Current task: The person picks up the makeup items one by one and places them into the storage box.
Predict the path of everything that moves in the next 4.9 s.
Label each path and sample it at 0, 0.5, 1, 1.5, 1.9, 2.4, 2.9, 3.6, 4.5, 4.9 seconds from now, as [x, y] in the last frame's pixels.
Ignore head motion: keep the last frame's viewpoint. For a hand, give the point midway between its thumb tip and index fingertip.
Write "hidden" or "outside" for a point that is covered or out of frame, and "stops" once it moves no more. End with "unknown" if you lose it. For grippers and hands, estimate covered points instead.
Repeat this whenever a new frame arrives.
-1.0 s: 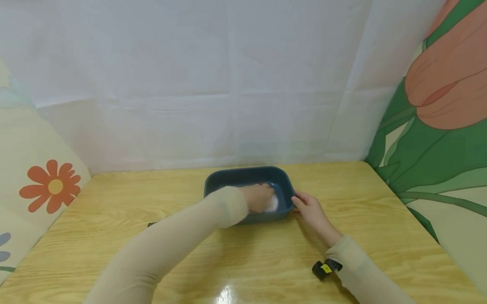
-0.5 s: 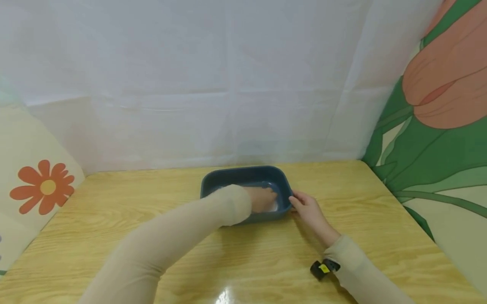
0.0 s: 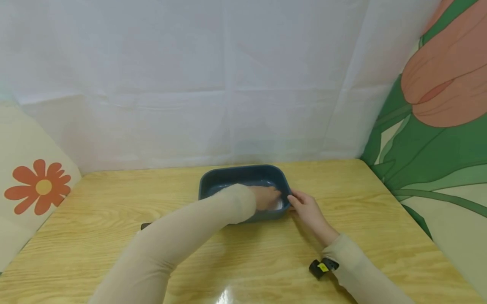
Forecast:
left hand: [281, 200] [274, 196] [262, 197] [250, 197] [236, 198] [221, 203] [211, 208] [201, 213] [191, 224] [192, 229]
right hand: [291, 195] [291, 195] [292, 196] [293, 194] [293, 191] [289, 181] stops

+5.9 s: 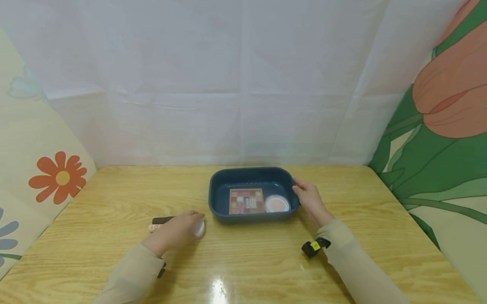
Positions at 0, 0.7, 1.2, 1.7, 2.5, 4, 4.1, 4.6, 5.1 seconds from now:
small round white jar: [196, 228] [203, 214] [212, 205] [217, 198] [229, 197] [244, 191] [246, 191] [251, 190] [260, 189]
left hand: [200, 230] [208, 215] [216, 206] [221, 197] [234, 197] [250, 192] [252, 192] [257, 191] [266, 191]

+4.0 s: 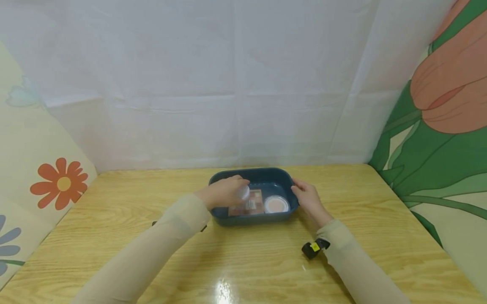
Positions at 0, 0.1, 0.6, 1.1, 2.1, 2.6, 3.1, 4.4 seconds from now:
small round white jar: [242, 193] [244, 192] [250, 191] [258, 190] [267, 188] [271, 189] stops
left hand: [249, 193] [250, 193] [256, 191] [265, 191] [272, 190] [275, 196] [274, 194] [258, 191]

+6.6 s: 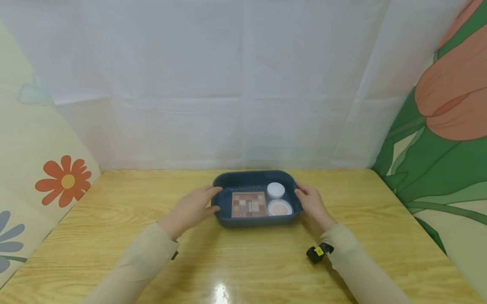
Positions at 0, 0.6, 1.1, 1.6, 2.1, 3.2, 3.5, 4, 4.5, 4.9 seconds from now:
black rectangular lipstick: [171, 221] [171, 221] [171, 221] [171, 221] [171, 221] [176, 216] [179, 209] [183, 203] [193, 201] [198, 200]
left hand: [222, 200] [209, 206] [195, 214] [186, 223] [176, 223] [174, 222] [178, 218] [184, 212] [192, 210] [197, 209]

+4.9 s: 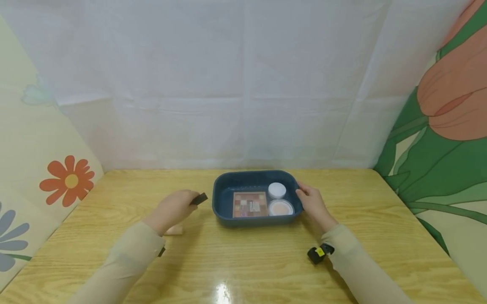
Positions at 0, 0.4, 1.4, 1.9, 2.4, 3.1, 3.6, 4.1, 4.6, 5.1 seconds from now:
black rectangular lipstick: [198, 199] [206, 197] [221, 192] [229, 191] [233, 189] [239, 188] [246, 187] hidden hidden hidden
left hand: [198, 208] [204, 207] [218, 201] [224, 199] [228, 195] [235, 191] [242, 188] [245, 186] [249, 185] [251, 187]

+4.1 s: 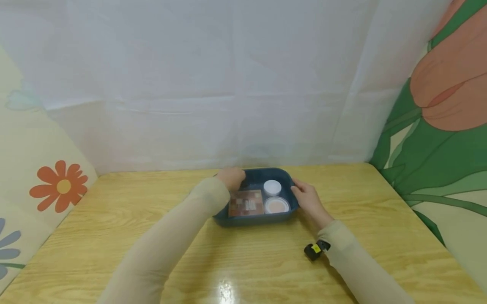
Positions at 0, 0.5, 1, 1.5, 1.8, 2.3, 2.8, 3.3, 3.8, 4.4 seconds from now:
left hand: [240, 184] [245, 184] [246, 185] [236, 186] [230, 188] [220, 195] [213, 201] [203, 208] [195, 217] [187, 225]

